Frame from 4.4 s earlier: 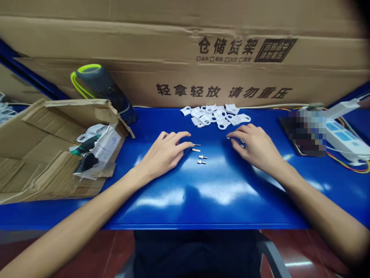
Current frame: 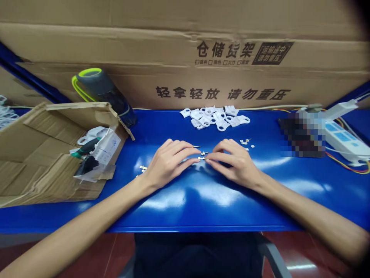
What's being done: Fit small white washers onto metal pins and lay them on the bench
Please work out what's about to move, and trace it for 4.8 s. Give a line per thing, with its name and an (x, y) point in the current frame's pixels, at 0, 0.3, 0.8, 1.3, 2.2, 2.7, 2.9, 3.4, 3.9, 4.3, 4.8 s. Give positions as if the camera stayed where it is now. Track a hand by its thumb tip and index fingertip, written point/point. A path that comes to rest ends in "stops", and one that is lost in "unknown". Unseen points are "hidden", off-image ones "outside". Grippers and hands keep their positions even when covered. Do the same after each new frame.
small white washer: hidden hidden (223, 141) (208, 156) (207, 161) (210, 161) (210, 163) (209, 162) (209, 160) (205, 161) (205, 160)
left hand: (197, 161)/(200, 156) (194, 160)/(196, 158) (194, 158)/(194, 156) (196, 160)/(196, 158) (198, 163)/(200, 163) (201, 166)/(203, 165) (200, 166)/(202, 164) (200, 166)/(202, 162) (197, 165)/(200, 162) (200, 167)/(203, 162) (198, 166)/(202, 159)
right hand: (209, 162)/(205, 162) (225, 144)/(217, 141) (225, 141)/(222, 141) (209, 159)/(207, 157) (207, 164)/(204, 161) (208, 168)/(208, 160) (209, 170)/(208, 161) (208, 167)/(207, 161) (207, 167)/(207, 160) (209, 166)/(205, 162) (208, 164)/(203, 162)

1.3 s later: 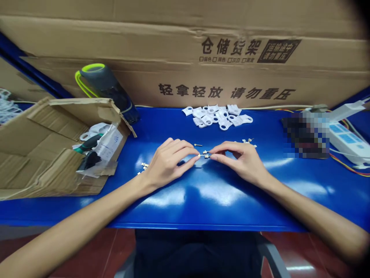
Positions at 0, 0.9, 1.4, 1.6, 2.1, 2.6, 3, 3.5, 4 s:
brass metal pin: (201, 155) (204, 159) stops
left hand: (197, 158)/(197, 157) (200, 161)/(201, 161) (203, 164)/(205, 163) (202, 164)/(204, 162) (202, 164)/(204, 161) (199, 163)/(202, 160) (201, 165)/(205, 161) (200, 164)/(204, 158) (201, 164)/(202, 162)
right hand: (211, 158)/(209, 156) (209, 163)/(206, 159) (210, 166)/(210, 158) (211, 168)/(210, 159) (210, 165)/(209, 160) (209, 165)/(208, 158) (211, 165)/(207, 161) (210, 162)/(205, 161) (208, 165)/(206, 161)

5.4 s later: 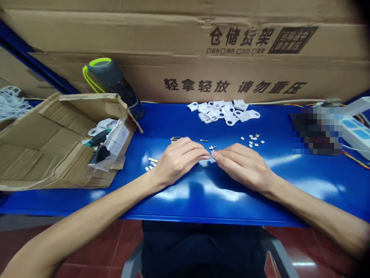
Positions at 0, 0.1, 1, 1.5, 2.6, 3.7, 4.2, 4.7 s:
brass metal pin: (210, 156) (210, 156) (214, 157) (212, 157) (215, 140) (211, 143) stops
brass metal pin: (204, 141) (204, 141) (204, 141) (204, 141) (204, 141) (197, 137) (203, 140) (210, 150)
small white washer: (213, 153) (212, 153) (216, 157) (213, 156) (215, 140) (210, 143) stops
small white washer: (242, 138) (242, 138) (242, 138) (242, 138) (242, 138) (242, 138) (245, 137) (221, 156)
left hand: (206, 157)/(210, 156) (207, 157)/(210, 155) (210, 157)/(214, 159) (207, 159)/(211, 158) (193, 146)/(203, 143) (197, 140)/(194, 139) (197, 140)/(197, 139) (204, 152)/(205, 150)
right hand: (220, 162)/(211, 160) (219, 159)/(212, 159) (215, 160)/(212, 157) (216, 158)/(213, 158) (219, 141)/(215, 142) (249, 120)/(244, 119) (244, 138)/(241, 136) (222, 158)/(221, 158)

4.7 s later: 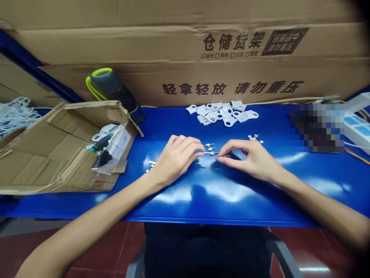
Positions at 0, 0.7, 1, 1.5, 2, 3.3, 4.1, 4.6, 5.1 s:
brass metal pin: (206, 152) (209, 157) (208, 161) (208, 161) (206, 160) (209, 163) (212, 138) (209, 141) (209, 142)
small white washer: (217, 158) (214, 160) (211, 162) (209, 162) (211, 162) (210, 163) (211, 138) (208, 141) (208, 142)
left hand: (202, 154)/(203, 152) (206, 161)/(207, 159) (206, 162)/(208, 159) (206, 162)/(206, 160) (206, 161)/(205, 159) (208, 165)/(207, 163) (200, 153)/(200, 152) (199, 152)/(199, 151) (202, 159)/(204, 156)
right hand: (219, 160)/(218, 159) (214, 162)/(211, 161) (215, 164)/(211, 165) (213, 164)/(211, 166) (214, 164)/(209, 163) (212, 168)/(211, 162) (217, 137)/(215, 139) (212, 140)/(211, 142) (218, 139)/(212, 140)

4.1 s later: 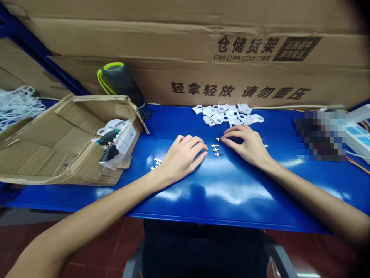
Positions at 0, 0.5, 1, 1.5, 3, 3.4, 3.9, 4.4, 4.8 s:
left hand: (206, 153)/(205, 152) (206, 151)/(205, 151) (209, 159)/(209, 156) (209, 205)/(213, 178) (189, 193)/(181, 161) (176, 196)/(170, 170) (180, 152)/(178, 150) (195, 166)/(192, 159) (184, 160)/(182, 152)
right hand: (224, 138)/(220, 140) (218, 141)/(216, 143) (225, 140)/(218, 140) (234, 214)/(232, 178) (179, 181)/(181, 154) (185, 162)/(190, 132) (264, 158)/(257, 149) (255, 156)/(251, 154) (227, 151)/(224, 149)

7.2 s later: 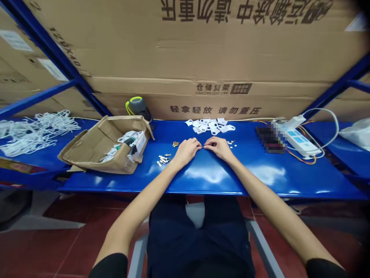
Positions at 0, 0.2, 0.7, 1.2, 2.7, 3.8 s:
brass metal pin: (202, 148) (202, 148) (203, 143) (203, 144) (204, 147) (200, 157)
small white washer: (204, 147) (204, 148) (205, 144) (205, 144) (204, 147) (199, 157)
left hand: (200, 148)/(200, 149) (199, 147)/(199, 148) (202, 144)/(202, 143) (202, 144)/(201, 144) (202, 146)/(202, 146) (173, 146)/(172, 147)
right hand: (203, 147)/(204, 148) (204, 147)/(203, 147) (204, 147)/(205, 143) (204, 148)/(206, 142) (204, 148)/(203, 148) (202, 157)/(201, 156)

